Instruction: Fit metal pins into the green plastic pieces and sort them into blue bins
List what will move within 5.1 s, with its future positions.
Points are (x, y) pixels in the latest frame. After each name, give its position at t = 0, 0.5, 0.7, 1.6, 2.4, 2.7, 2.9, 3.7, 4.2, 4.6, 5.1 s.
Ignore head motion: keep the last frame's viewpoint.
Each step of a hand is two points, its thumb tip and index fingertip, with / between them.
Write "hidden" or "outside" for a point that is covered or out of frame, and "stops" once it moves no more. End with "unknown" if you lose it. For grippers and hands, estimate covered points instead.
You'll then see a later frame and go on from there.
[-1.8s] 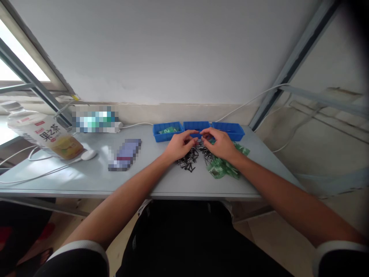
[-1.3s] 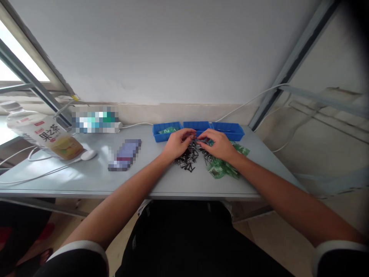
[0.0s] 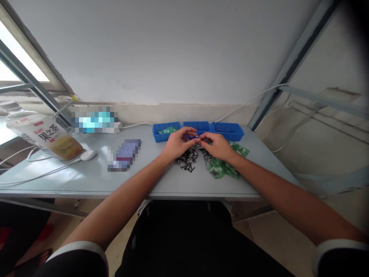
small metal pin with dark sleeve: (198, 138) (199, 138) (203, 132) hidden hidden hidden hidden hidden hidden hidden hidden
left hand: (199, 140)/(197, 133) (200, 142)/(199, 138) (198, 145)/(197, 139) (194, 148)/(196, 148) (195, 145)/(198, 140) (194, 144)/(202, 138) (195, 141)/(200, 135) (195, 140)/(195, 136) (197, 139)/(197, 132) (194, 142)/(201, 134) (194, 139)/(196, 135)
right hand: (199, 142)/(198, 142) (198, 142)/(198, 140) (204, 133)/(205, 133) (199, 152)/(197, 145) (202, 143)/(200, 141) (202, 141)/(200, 135) (199, 143)/(198, 132) (201, 143)/(197, 135) (204, 139)/(198, 132) (202, 140)/(201, 139) (201, 140)/(199, 139)

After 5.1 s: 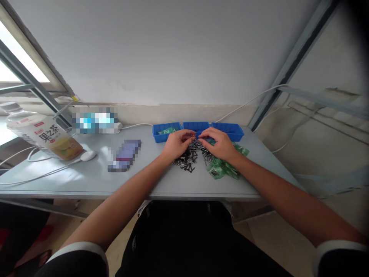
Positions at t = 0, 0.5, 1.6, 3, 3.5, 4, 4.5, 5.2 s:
small metal pin with dark sleeve: (196, 139) (196, 141) (197, 142) (199, 138) (195, 141) (197, 140) (199, 138) (211, 128)
left hand: (194, 139)/(196, 136) (193, 143)/(195, 142) (196, 142)/(202, 137) (197, 138)/(197, 130) (195, 140)/(197, 132) (197, 143)/(197, 141) (199, 140)/(199, 135) (199, 150)/(198, 141)
right hand: (201, 140)/(199, 139) (201, 141)/(199, 141) (200, 141)/(202, 140) (203, 139)/(198, 133) (198, 144)/(197, 140) (202, 141)/(195, 138) (201, 139)/(197, 141) (213, 124)/(211, 129)

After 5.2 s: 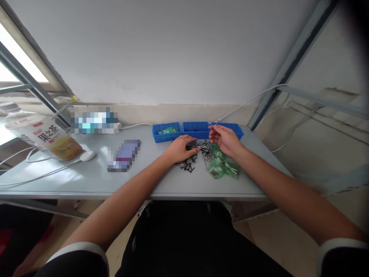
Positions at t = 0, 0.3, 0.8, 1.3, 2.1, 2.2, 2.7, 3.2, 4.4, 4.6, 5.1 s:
left hand: (199, 149)/(198, 141) (193, 148)/(196, 144) (192, 146)/(196, 144) (195, 142)/(196, 134) (196, 142)/(201, 136) (194, 139)/(198, 134) (194, 143)/(197, 142) (197, 142)/(196, 130) (197, 145)/(195, 143) (196, 142)/(195, 139) (199, 141)/(198, 133)
right hand: (212, 124)/(211, 129) (211, 126)/(208, 134) (199, 148)/(196, 144) (201, 145)/(196, 138) (201, 141)/(199, 140) (200, 143)/(197, 139) (202, 141)/(200, 141) (203, 143)/(195, 132) (203, 141)/(198, 139) (201, 143)/(198, 143) (198, 142)/(197, 143)

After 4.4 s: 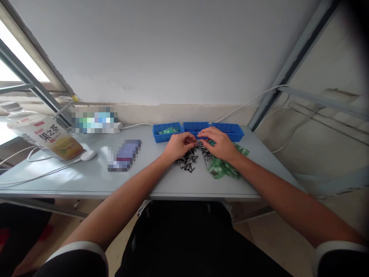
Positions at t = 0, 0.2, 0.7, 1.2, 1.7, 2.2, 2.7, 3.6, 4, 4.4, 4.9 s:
small metal pin with dark sleeve: (198, 141) (197, 142) (199, 140) (200, 142) (214, 127) hidden hidden hidden hidden hidden hidden
left hand: (197, 145)/(195, 143) (196, 143)/(195, 139) (199, 142)/(198, 133) (199, 143)/(200, 142) (198, 150)/(199, 144) (188, 144)/(195, 142) (191, 145)/(195, 143) (193, 145)/(197, 142) (193, 142)/(199, 138) stops
right hand: (203, 141)/(198, 139) (201, 143)/(199, 143) (199, 143)/(198, 143) (198, 144)/(197, 143) (215, 124)/(213, 128) (195, 156)/(192, 151) (197, 152)/(194, 154) (199, 145)/(197, 144) (200, 143)/(199, 141) (200, 144)/(196, 142) (201, 143)/(195, 137)

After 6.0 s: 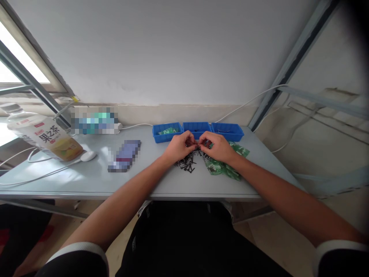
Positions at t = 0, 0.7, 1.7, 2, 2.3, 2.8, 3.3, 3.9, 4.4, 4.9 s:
left hand: (194, 146)/(193, 144) (196, 142)/(194, 134) (194, 139)/(195, 135) (195, 143)/(193, 141) (196, 146)/(192, 142) (195, 145)/(193, 139) (198, 141)/(195, 133) (200, 142)/(200, 139) stops
right hand: (202, 146)/(200, 146) (203, 146)/(196, 134) (201, 142)/(197, 140) (202, 142)/(198, 140) (200, 145)/(196, 142) (202, 144)/(196, 138) (203, 140)/(198, 134) (200, 143)/(199, 132) (200, 143)/(198, 142) (200, 142)/(199, 141)

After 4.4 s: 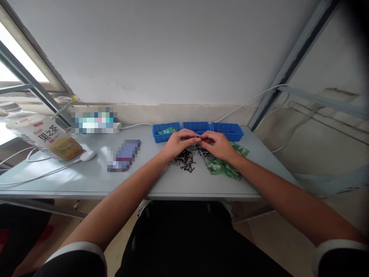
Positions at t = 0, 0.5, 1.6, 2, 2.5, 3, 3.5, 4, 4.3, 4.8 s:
left hand: (199, 141)/(199, 139) (200, 143)/(200, 140) (195, 151)/(197, 148) (192, 149)/(198, 143) (192, 140)/(197, 138) (195, 144)/(198, 134) (194, 144)/(198, 134) (196, 143)/(201, 135) (194, 140)/(198, 134) (194, 143)/(195, 142)

